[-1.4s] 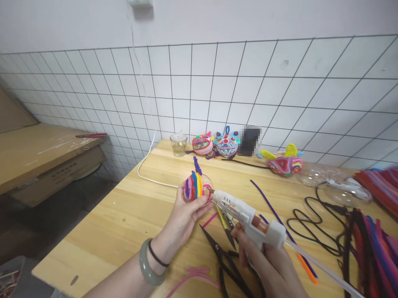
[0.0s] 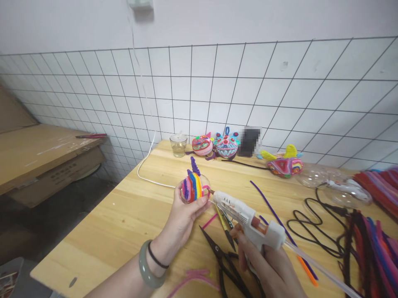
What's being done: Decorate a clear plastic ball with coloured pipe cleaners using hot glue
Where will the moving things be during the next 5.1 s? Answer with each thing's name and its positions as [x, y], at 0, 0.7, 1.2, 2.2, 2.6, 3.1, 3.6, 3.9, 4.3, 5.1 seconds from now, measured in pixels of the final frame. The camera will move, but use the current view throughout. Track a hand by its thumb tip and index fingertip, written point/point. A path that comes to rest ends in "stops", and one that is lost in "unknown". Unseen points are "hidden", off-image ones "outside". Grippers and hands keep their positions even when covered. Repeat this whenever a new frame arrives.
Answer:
clear plastic ball with rainbow pipe cleaners and purple horn: [195, 189] [195, 188] [202, 192] [221, 214] stops
white hot glue gun: [249, 221] [272, 207] [268, 207] [261, 207] stops
left hand: [208, 196]/[191, 183] [207, 195]/[193, 183] [211, 199]/[200, 185] [232, 224]/[223, 204] [232, 225]/[223, 205] [232, 225]/[224, 207] [233, 225]/[225, 206] [233, 225]/[224, 205] [234, 225]/[224, 205] [227, 220]/[222, 206]
right hand: [237, 233]/[234, 252] [256, 218]/[245, 217] unknown

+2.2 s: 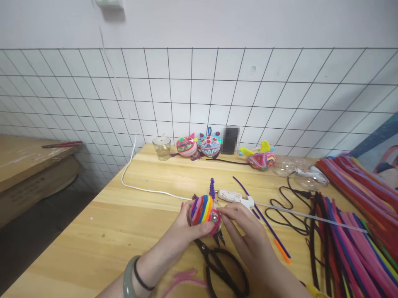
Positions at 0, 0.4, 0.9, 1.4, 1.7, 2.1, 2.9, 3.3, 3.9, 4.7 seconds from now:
left hand: [214, 222]/[207, 203] [214, 223]/[207, 204] [214, 223]/[208, 206] [215, 223]/[209, 205] [215, 223]/[208, 204] [216, 222]/[208, 204] [210, 219]/[206, 205] [208, 218]/[205, 205] [209, 215]/[207, 204] [208, 214]/[206, 203]
right hand: [225, 219]/[215, 212] [224, 220]/[216, 218] [223, 222]/[218, 223] [222, 223]/[216, 222] [222, 223]/[217, 224] [223, 225]/[216, 223] [220, 228]/[210, 223] [220, 226]/[210, 223] stops

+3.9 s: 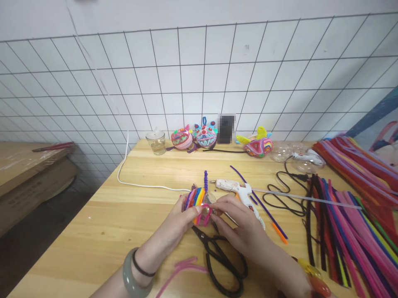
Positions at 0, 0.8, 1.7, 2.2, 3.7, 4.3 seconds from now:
left hand: [205, 206]/[203, 195] [204, 204]/[203, 194] [203, 204]/[203, 194] [204, 203]/[203, 193] [199, 199]/[203, 192] [202, 201]/[201, 191]
right hand: [215, 214]/[208, 214] [215, 214]/[207, 214] [213, 215]/[205, 212] [214, 214]/[205, 203] [219, 215]/[204, 207] [219, 215]/[202, 204]

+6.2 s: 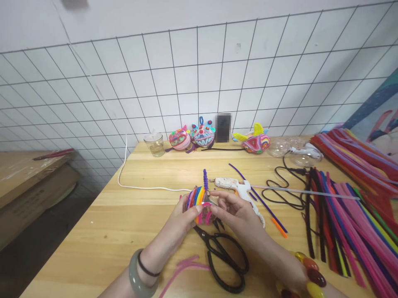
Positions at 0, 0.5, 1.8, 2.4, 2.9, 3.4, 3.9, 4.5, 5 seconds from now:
clear plastic ball with rainbow pipe cleaners and purple horn: [200, 204] [200, 205] [184, 189] [183, 188] [189, 194] [195, 199] stops
left hand: [204, 203]/[202, 192] [202, 202]/[204, 193] [175, 185]/[192, 186] [174, 184]/[192, 185] [185, 191]/[191, 183] [196, 198]/[194, 187] [196, 197]/[194, 187] [199, 198]/[196, 188] [200, 200]/[198, 189]
right hand: [210, 208]/[207, 196] [211, 210]/[203, 198] [213, 207]/[208, 186] [211, 209]/[206, 190] [211, 213]/[202, 194] [209, 217]/[201, 197] [209, 216]/[201, 196] [209, 215]/[199, 200] [208, 213]/[200, 200]

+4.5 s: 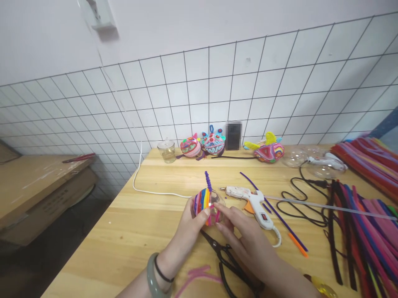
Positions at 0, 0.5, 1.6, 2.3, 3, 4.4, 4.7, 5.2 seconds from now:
clear plastic ball with rainbow pipe cleaners and purple horn: [206, 207] [207, 208] [209, 208] [207, 206] [184, 191] [187, 193] [189, 193] [191, 194]
left hand: [210, 205]/[207, 195] [212, 208]/[209, 196] [207, 203]/[209, 195] [201, 199]/[209, 194] [174, 187]/[196, 189] [179, 190]/[189, 190] [181, 190]/[190, 190] [183, 191]/[191, 191]
right hand: [221, 223]/[211, 207] [220, 222]/[212, 208] [220, 224]/[212, 210] [223, 222]/[218, 197] [220, 226]/[227, 238] [220, 223]/[224, 241] [218, 230]/[222, 240] [220, 226]/[222, 238]

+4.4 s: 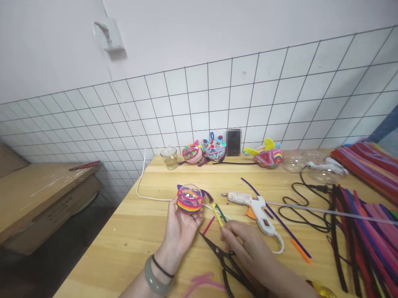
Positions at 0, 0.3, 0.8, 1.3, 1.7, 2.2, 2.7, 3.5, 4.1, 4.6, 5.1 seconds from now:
clear plastic ball with rainbow pipe cleaners and purple horn: [190, 199] [192, 199] [194, 200] [202, 204] [209, 207] stops
left hand: [182, 196]/[192, 196] [184, 196]/[193, 196] [186, 197]/[194, 197] [193, 199]/[203, 197] [200, 204]/[209, 197] [199, 204]/[208, 197] [200, 205]/[207, 195] [202, 206]/[207, 195] [202, 207]/[207, 196] [202, 206]/[208, 196] [198, 203]/[206, 197]
right hand: [223, 229]/[227, 247] [221, 236]/[225, 246] [223, 231]/[225, 244] [223, 233]/[212, 212] [227, 238]/[208, 221] [228, 237]/[210, 220] [228, 237]/[211, 220] [229, 231]/[212, 216] stops

